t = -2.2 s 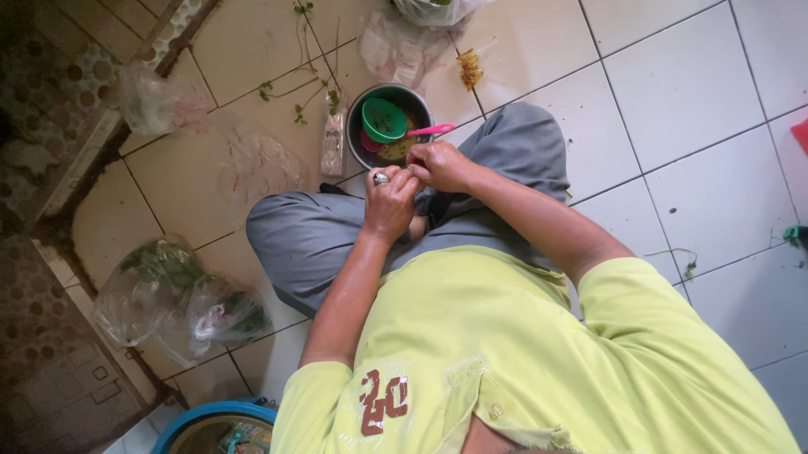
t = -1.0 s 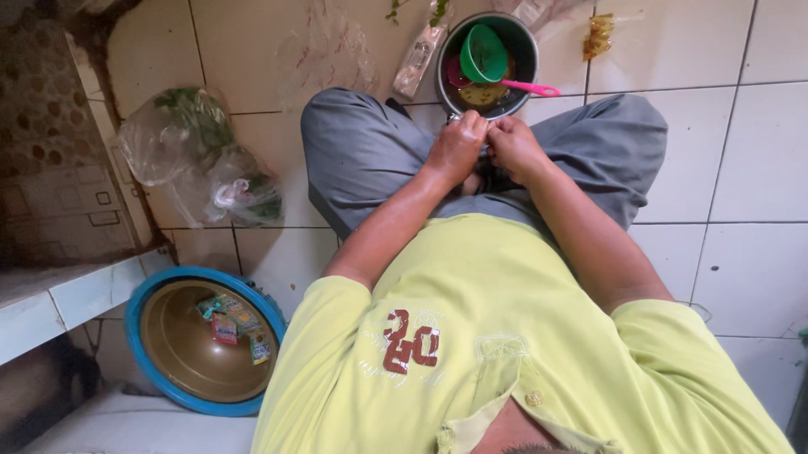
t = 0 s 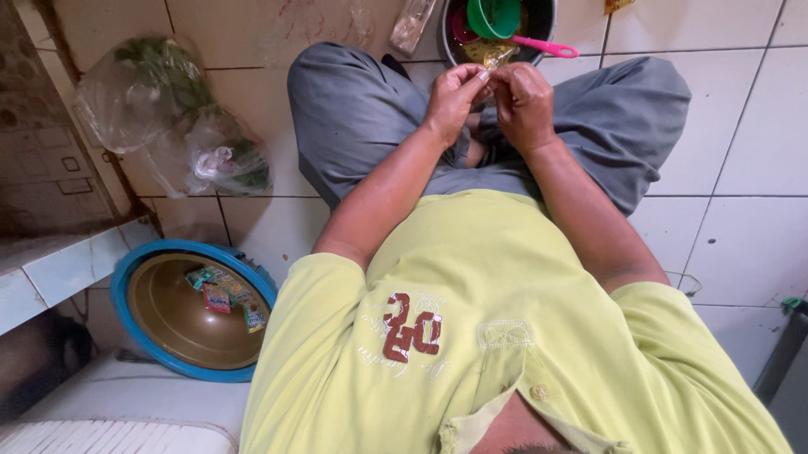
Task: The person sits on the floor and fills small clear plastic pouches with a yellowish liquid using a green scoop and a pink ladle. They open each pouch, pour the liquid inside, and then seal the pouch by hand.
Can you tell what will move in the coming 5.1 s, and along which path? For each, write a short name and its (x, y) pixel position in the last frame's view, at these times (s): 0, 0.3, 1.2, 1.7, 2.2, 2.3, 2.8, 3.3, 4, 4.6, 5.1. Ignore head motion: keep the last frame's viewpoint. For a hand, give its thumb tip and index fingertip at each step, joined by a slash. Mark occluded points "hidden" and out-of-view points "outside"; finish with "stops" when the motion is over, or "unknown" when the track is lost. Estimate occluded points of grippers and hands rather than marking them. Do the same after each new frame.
small clear pouch of yellow liquid: (490, 57) (488, 58) (486, 81) (482, 82) (483, 90) (485, 93) (487, 92) (495, 87) (503, 80) (516, 120) (530, 162)
left hand: (490, 65)/(494, 66) (490, 65)/(494, 64) (494, 82)/(496, 69) (497, 75)/(495, 71) (495, 66)/(508, 55) (495, 65)/(508, 58) (496, 64)/(499, 69) (501, 75)/(505, 86) (503, 82)/(500, 84) (513, 145)/(503, 142) (534, 159)/(532, 155)
right hand: (495, 81)/(494, 77) (497, 78)/(496, 77) (500, 83)/(506, 78) (501, 77)/(509, 71) (498, 81)/(500, 73) (497, 82)/(500, 73) (494, 85)/(503, 77) (498, 84)/(508, 74) (544, 74)/(542, 45) (518, 141)/(517, 144) (544, 157)/(537, 164)

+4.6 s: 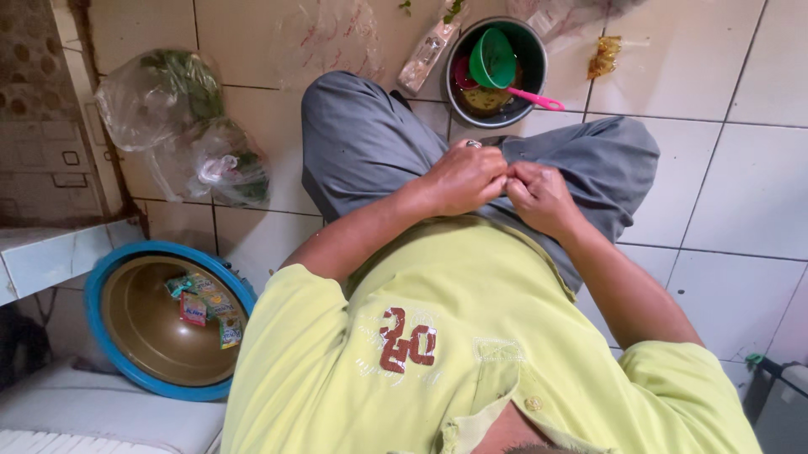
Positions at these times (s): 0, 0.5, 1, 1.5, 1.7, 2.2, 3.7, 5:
small clear pouch of yellow liquid: (513, 153) (542, 198) (536, 166) (553, 166) (550, 167) hidden (553, 181) (556, 142)
left hand: (503, 184)/(494, 180) (521, 197)/(520, 192) (514, 174)/(522, 161) (509, 177)/(523, 166) (507, 179)/(515, 167) (504, 171)/(508, 164) (516, 191)/(519, 183) (511, 156)/(517, 144)
right hand: (508, 182)/(507, 184) (530, 198)/(524, 203) (545, 169)/(535, 176) (528, 181)/(526, 187) (522, 184)/(520, 189) (519, 176)/(518, 181) (532, 202)/(527, 207) (518, 165)/(507, 172)

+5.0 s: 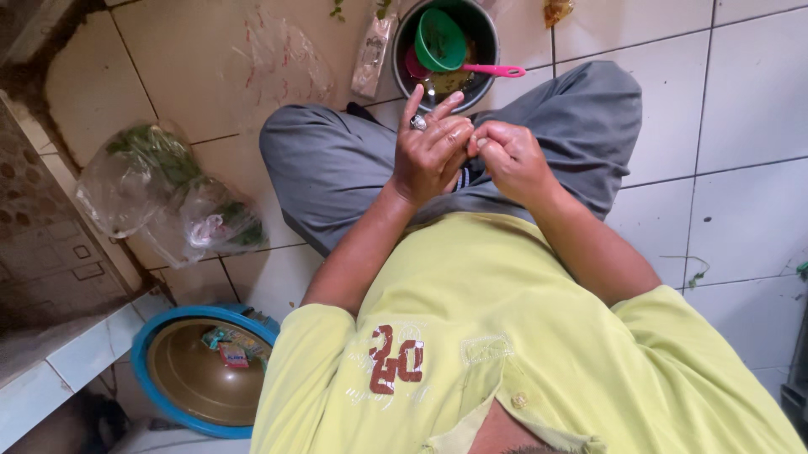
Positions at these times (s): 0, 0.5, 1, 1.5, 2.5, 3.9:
small clear pouch of yellow liquid: (472, 141) (570, 44) (548, 20) stops
long pack of clear plastic pouches: (372, 57) (372, 57) (372, 57) (372, 57) (372, 57) (394, 76)
left hand: (471, 137)/(472, 124) (394, 97)/(398, 93) (407, 103)/(413, 103) (393, 38)/(385, 33) unknown
right hand: (484, 141)/(474, 150) (585, 61)/(582, 64) (602, 63)/(602, 59) (616, 71)/(628, 50) (577, 96)/(579, 85) (467, 194)/(460, 186)

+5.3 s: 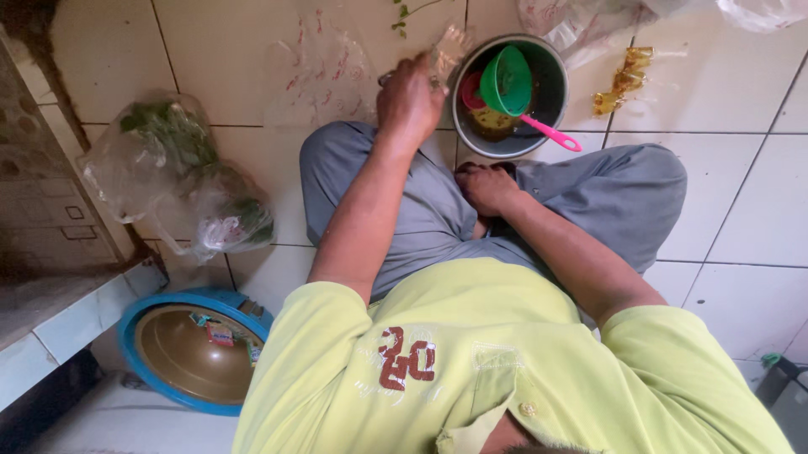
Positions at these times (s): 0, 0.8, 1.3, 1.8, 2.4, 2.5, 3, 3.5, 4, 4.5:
long pack of clear plastic pouches: (443, 61) (443, 38) (465, 21) (471, 18) (406, 80) stops
small empty clear plastic pouch: hidden hidden hidden (516, 7) (571, 27) (538, 50) (400, 91) (419, 84) (456, 76) (508, 120)
left hand: (440, 89)/(423, 54) (435, 68)/(430, 26) (449, 49)/(453, 11) (444, 57)/(448, 15) (500, 60)/(510, 63) (504, 78)/(521, 69) (376, 68)/(399, 62) (410, 49)/(444, 52) (457, 72)/(481, 68) (504, 126)/(510, 141)

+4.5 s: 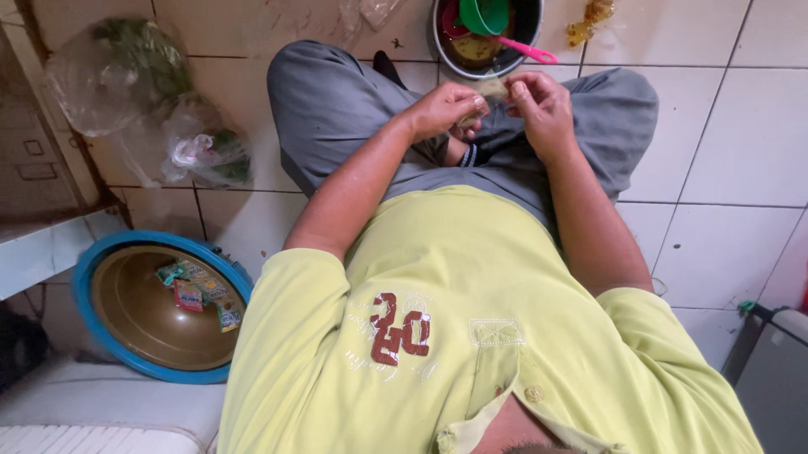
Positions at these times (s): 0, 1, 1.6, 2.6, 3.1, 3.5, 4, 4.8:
small empty clear plastic pouch: (486, 93) (475, 111) (477, 120) (500, 69) (490, 87) (475, 94) (485, 90) (484, 114)
left hand: (483, 99)/(488, 115) (479, 120)/(477, 121) (472, 121)/(470, 122) (496, 93)/(499, 69) (482, 86)/(482, 82) (467, 90)/(472, 91) (475, 88)/(478, 95) (483, 115)/(486, 98)
right hand: (516, 87)/(511, 83) (478, 103)/(481, 107) (496, 111)/(491, 105) (503, 83)/(505, 72) (502, 95)/(507, 86) (479, 100)/(487, 95) (493, 87)/(492, 84) (494, 110)/(489, 115)

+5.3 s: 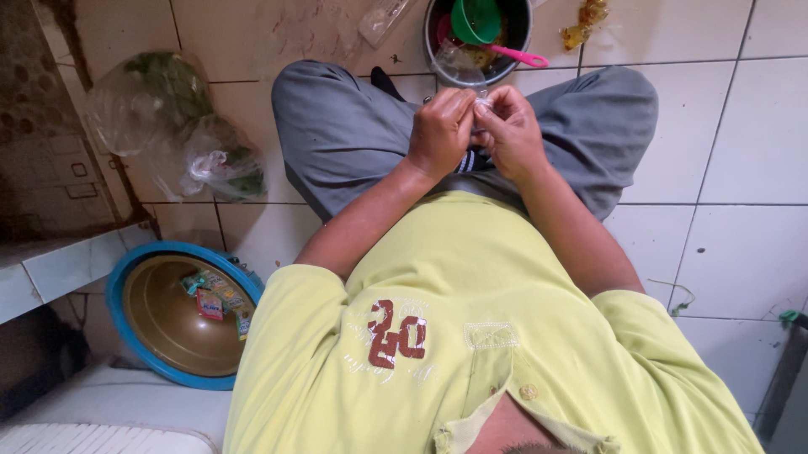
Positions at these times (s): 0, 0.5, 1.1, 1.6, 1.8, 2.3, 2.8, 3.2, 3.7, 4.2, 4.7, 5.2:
small empty clear plastic pouch: (473, 86) (476, 70) (481, 107) (479, 105) (460, 94) (478, 104) (485, 108) (490, 108) (497, 107) (510, 104) hidden hidden
left hand: (472, 105)/(474, 95) (478, 92)/(481, 81) (475, 106)/(479, 108) (469, 103)/(468, 105) (458, 105)/(455, 102) (470, 108)/(465, 105) (481, 114)/(477, 86) (492, 117)/(487, 106) (491, 120)/(499, 93) (504, 114)/(519, 91) (504, 121)/(519, 99) (501, 99)/(504, 83)
right hand: (481, 107)/(487, 105) (491, 92)/(491, 90) (485, 108)/(490, 108) (492, 100)/(492, 102) (505, 93)/(506, 95) (477, 112)/(485, 112) (493, 108)/(502, 106) (507, 121)/(512, 113) (491, 126)/(498, 104) (518, 119)/(508, 112) (496, 130)/(500, 125) (479, 114)/(488, 99)

